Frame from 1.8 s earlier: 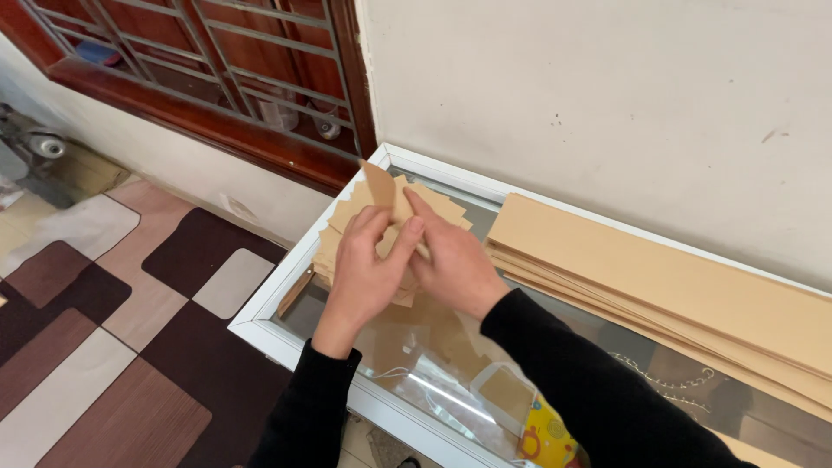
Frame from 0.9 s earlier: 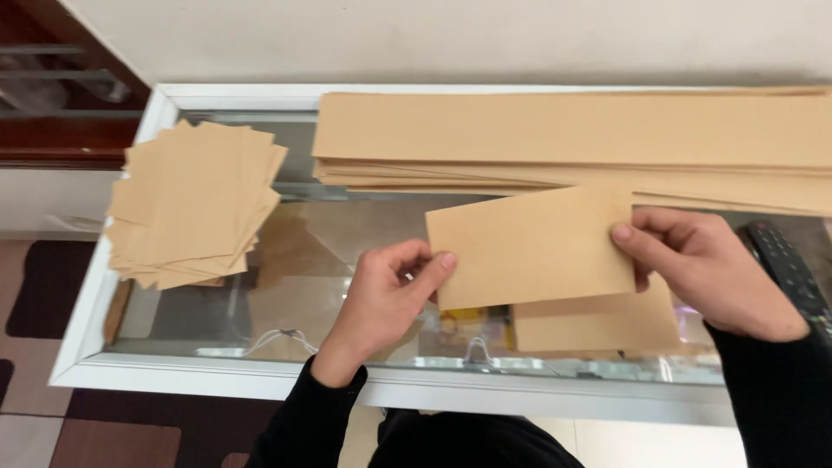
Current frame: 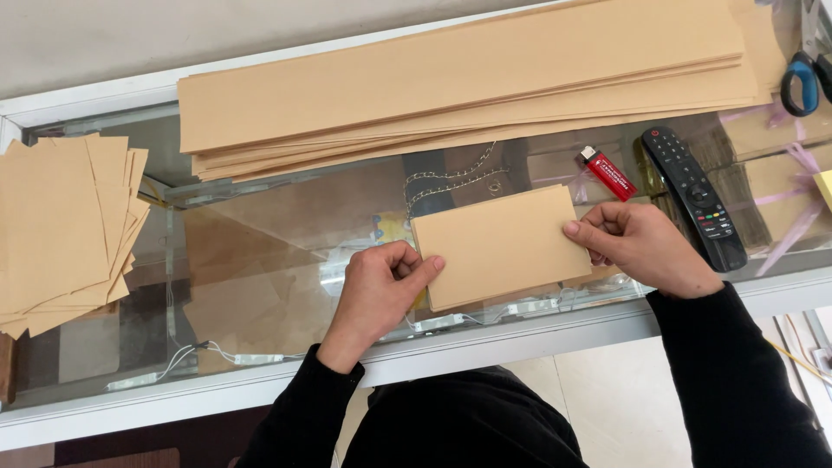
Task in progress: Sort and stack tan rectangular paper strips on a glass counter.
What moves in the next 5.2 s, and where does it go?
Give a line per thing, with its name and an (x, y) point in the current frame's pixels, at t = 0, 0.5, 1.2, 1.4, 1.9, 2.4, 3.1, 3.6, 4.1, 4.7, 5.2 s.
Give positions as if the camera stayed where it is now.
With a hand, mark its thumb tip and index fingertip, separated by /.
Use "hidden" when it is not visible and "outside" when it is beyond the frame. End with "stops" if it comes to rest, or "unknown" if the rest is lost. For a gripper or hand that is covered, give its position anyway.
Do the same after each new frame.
tan rectangular paper strip: (502, 248) (504, 248) (448, 284) (448, 284) (448, 284) (448, 284) (448, 284) (448, 284) hidden hidden hidden
tan rectangular paper strip: hidden hidden (73, 236) (73, 236) (73, 236) outside (178, 257) (390, 221) (501, 240) (506, 240) (462, 272)
left hand: (441, 262)/(412, 285) (443, 265)/(411, 286) (272, 265)/(280, 279) (93, 296)/(100, 296) (95, 295)/(1, 297) outside (114, 281)/(55, 263) (329, 246)/(320, 277) (434, 253)/(400, 277) (444, 258)/(415, 281) (417, 264)/(396, 290)
right hand: (565, 227)/(587, 251) (562, 230)/(591, 251) (462, 194)/(471, 203) (260, 244)/(258, 225) (129, 253)/(111, 219) (85, 286)/(45, 220) (187, 233)/(187, 246) (465, 172)/(451, 176) (564, 220)/(589, 239) (559, 226)/(588, 244) (585, 192)/(596, 202)

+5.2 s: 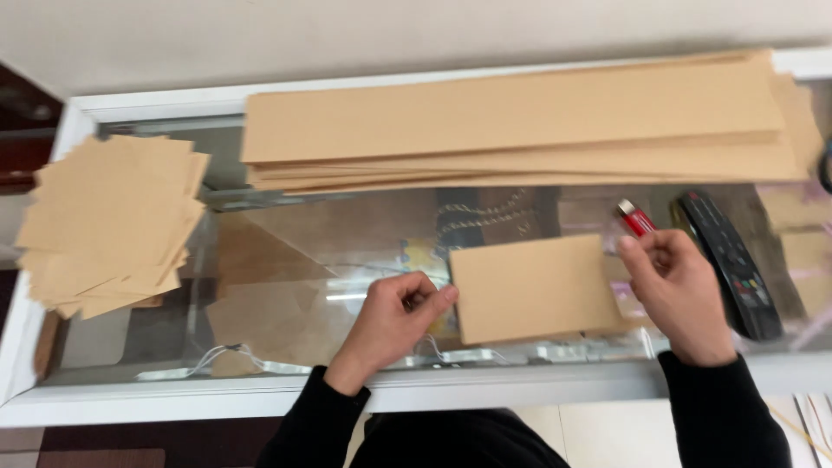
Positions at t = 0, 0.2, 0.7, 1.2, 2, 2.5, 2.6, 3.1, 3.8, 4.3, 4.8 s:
tan rectangular paper strip: (114, 218) (114, 218) (114, 218) (111, 227) (153, 187) (307, 232) (339, 227) (535, 266) (557, 282) (555, 284) (529, 299)
left hand: (453, 291)/(429, 314) (394, 295)/(379, 319) (98, 281)/(81, 265) (145, 296)/(114, 264) (67, 290)/(69, 264) (230, 258)/(237, 262) (265, 247)/(272, 253) (461, 285)/(443, 304) (483, 295)/(463, 316) (484, 302)/(457, 321) (284, 271)/(285, 278)
right hand: (625, 242)/(635, 254) (557, 212)/(563, 216) (191, 219)/(188, 192) (177, 218)/(197, 193) (248, 148)/(251, 149) (400, 185)/(389, 178) (431, 194)/(423, 185) (609, 258)/(618, 278) (611, 274)/(623, 294) (612, 282)/(638, 296) (518, 230)/(520, 237)

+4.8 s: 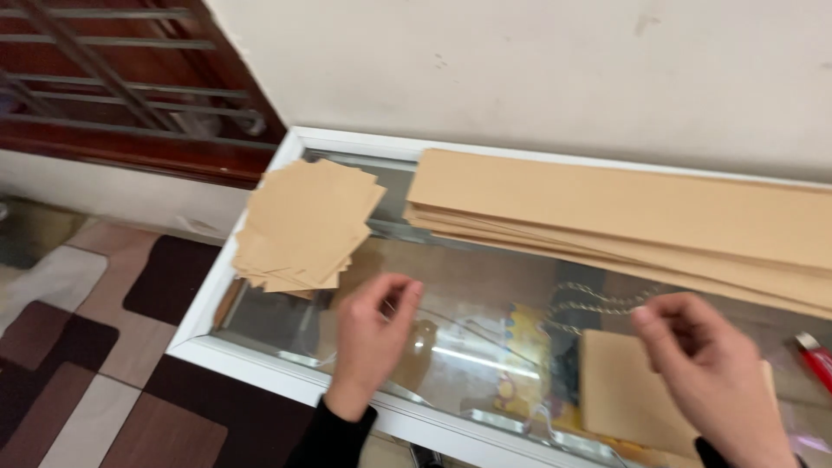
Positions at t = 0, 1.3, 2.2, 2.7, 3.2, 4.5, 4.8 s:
tan rectangular paper strip: (307, 218) (340, 236) (641, 331) (678, 376) (668, 382) stops
left hand: (418, 287)/(416, 294) (347, 272)/(327, 231) (542, 320)/(527, 337) (584, 356)/(562, 369) (580, 364)/(556, 373) (336, 265)/(314, 233) (336, 258)/(336, 252)
right hand: (641, 318)/(640, 324) (405, 227)/(385, 241) (728, 331)/(737, 364) (757, 388)/(770, 420) (736, 390)/(764, 426) (418, 274)/(416, 260) (391, 249)/(388, 242)

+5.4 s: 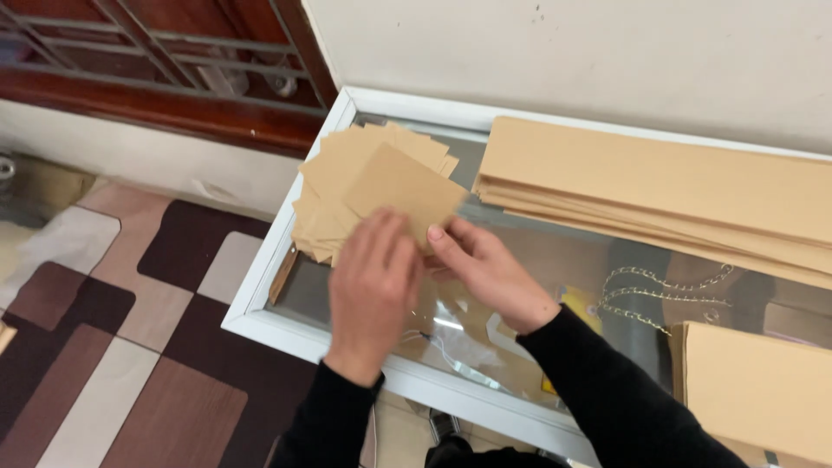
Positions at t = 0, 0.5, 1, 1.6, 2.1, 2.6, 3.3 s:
tan rectangular paper strip: (400, 202) (507, 251) (731, 332) (761, 387) (764, 395) (778, 372) (740, 375)
left hand: (413, 248)/(409, 244) (439, 238)/(406, 196) (633, 316)/(616, 333) (679, 367)/(644, 376) (674, 362)/(640, 375) (717, 373)/(661, 309) (683, 423)/(748, 317)
right hand: (428, 230)/(417, 237) (563, 268)/(528, 263) outside outside outside outside (764, 456)/(785, 322)

